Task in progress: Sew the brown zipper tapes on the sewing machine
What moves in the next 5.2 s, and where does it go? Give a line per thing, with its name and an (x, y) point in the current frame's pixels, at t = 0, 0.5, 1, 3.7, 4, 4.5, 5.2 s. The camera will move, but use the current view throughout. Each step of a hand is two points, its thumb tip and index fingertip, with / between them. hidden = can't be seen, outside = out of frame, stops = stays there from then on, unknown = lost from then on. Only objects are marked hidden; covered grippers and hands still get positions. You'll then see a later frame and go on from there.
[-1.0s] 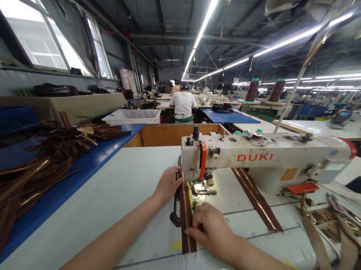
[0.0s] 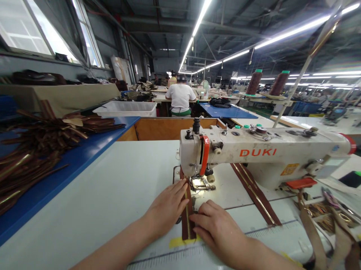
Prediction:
left hand: (187, 200)/(190, 185) (187, 199)/(190, 185) (186, 201)/(192, 189) (192, 206)/(193, 194) (193, 203)/(194, 190) (192, 204)/(194, 191) (191, 210)/(193, 194)
right hand: (197, 227)/(191, 225) (195, 205)/(192, 203) (192, 200)/(188, 199) (188, 178)/(188, 177) (187, 177)/(186, 174) (187, 176)/(187, 177) (202, 196)/(197, 197)

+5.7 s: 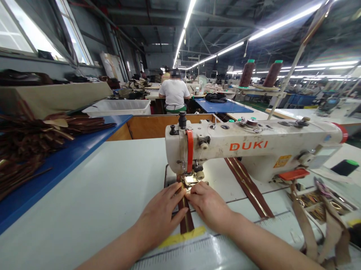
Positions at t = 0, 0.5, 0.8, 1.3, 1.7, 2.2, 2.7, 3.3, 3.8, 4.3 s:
left hand: (184, 208)/(186, 192) (183, 207)/(186, 191) (186, 219)/(187, 198) (185, 238)/(193, 224) (186, 240)/(193, 226) (184, 238)/(193, 224) (186, 237)/(195, 225) (187, 239)/(196, 224) (187, 241)/(196, 222) (188, 241)/(196, 226)
right hand: (188, 201)/(187, 203) (187, 200)/(187, 202) (194, 208)/(190, 208) (199, 229)/(192, 231) (196, 231)/(191, 231) (196, 237)/(191, 232) (201, 221)/(192, 227) (190, 200)/(190, 203) (188, 204)/(191, 207) (188, 204)/(190, 207)

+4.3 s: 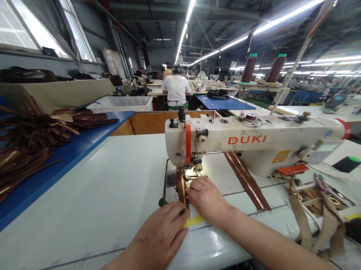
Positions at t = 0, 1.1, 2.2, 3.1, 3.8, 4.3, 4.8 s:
brown zipper tape with gold teeth: (181, 185) (181, 178) (179, 173) (175, 172) (170, 199) (155, 216) (126, 221)
left hand: (186, 229)/(194, 215) (185, 204)/(189, 195) (180, 189)/(183, 181) (174, 192)/(179, 185) (169, 197)/(183, 196) (156, 221)/(164, 203) unknown
right hand: (187, 196)/(189, 198) (188, 192)/(189, 193) (186, 187)/(186, 188) (191, 187)/(189, 190) (193, 189)/(188, 192) (178, 203)/(181, 207) (179, 192)/(179, 195)

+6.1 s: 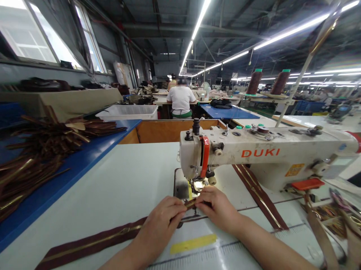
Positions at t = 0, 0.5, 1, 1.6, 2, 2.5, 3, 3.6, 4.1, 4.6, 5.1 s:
brown zipper tape with gold teeth: (127, 231) (129, 231) (129, 232) (182, 257) (181, 261) (192, 265) (195, 262) (195, 258) (197, 247) (195, 239) (196, 240)
left hand: (182, 210)/(189, 213) (180, 210)/(189, 211) (180, 214)/(191, 211) (188, 218)/(196, 221) (185, 223)/(197, 215) (186, 223)/(196, 211) (185, 221)/(197, 209) (185, 218)/(196, 207) (190, 205)/(197, 197) stops
right hand: (197, 205)/(195, 209) (199, 204)/(197, 207) (198, 203)/(197, 207) (197, 200)/(195, 203) (196, 197)/(194, 201) (201, 208)/(197, 211) (197, 228)/(199, 231) (198, 226)/(199, 225) (197, 212)/(198, 212) stops

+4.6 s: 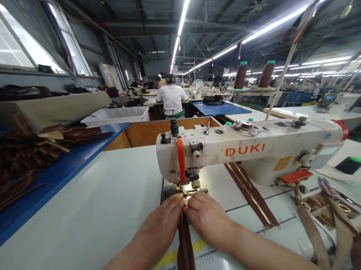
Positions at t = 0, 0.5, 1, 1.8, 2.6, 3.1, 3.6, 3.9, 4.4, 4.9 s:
brown zipper tape with gold teeth: (185, 248) (185, 248) (186, 255) (186, 252) (186, 252) (187, 257) (190, 256) (190, 249) (189, 247) (189, 252)
left hand: (176, 213)/(187, 203) (177, 212)/(187, 203) (180, 210)/(187, 202) (181, 207)/(187, 206) (181, 208)/(186, 207) (181, 211)/(187, 201) outside/(199, 259) outside/(200, 245) outside/(202, 259) outside/(202, 265)
right hand: (186, 216)/(189, 219) (186, 216)/(187, 218) (187, 215)/(187, 219) (186, 217)/(189, 219) (186, 216)/(188, 217) (188, 211)/(188, 213) (199, 241)/(195, 250) (198, 238)/(191, 245) (196, 242)/(193, 253) (194, 249)/(190, 248)

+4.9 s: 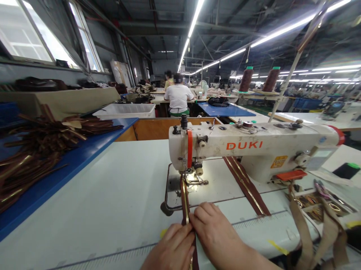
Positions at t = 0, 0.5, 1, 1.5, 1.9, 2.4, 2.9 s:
brown zipper tape with gold teeth: (190, 229) (189, 238) (189, 238) (188, 237) (188, 235) (187, 227) (183, 208)
left hand: (189, 246)/(200, 238) (184, 221)/(193, 217) (184, 221)/(192, 219) (184, 222)/(192, 218) (184, 223)/(193, 216) (184, 213)/(191, 208) (182, 200)/(187, 192)
right hand: (193, 230)/(190, 227) (196, 227)/(191, 224) (195, 227)/(194, 227) (196, 229)/(193, 225) (194, 231)/(194, 230) (193, 220)/(193, 218) (189, 197)/(190, 197)

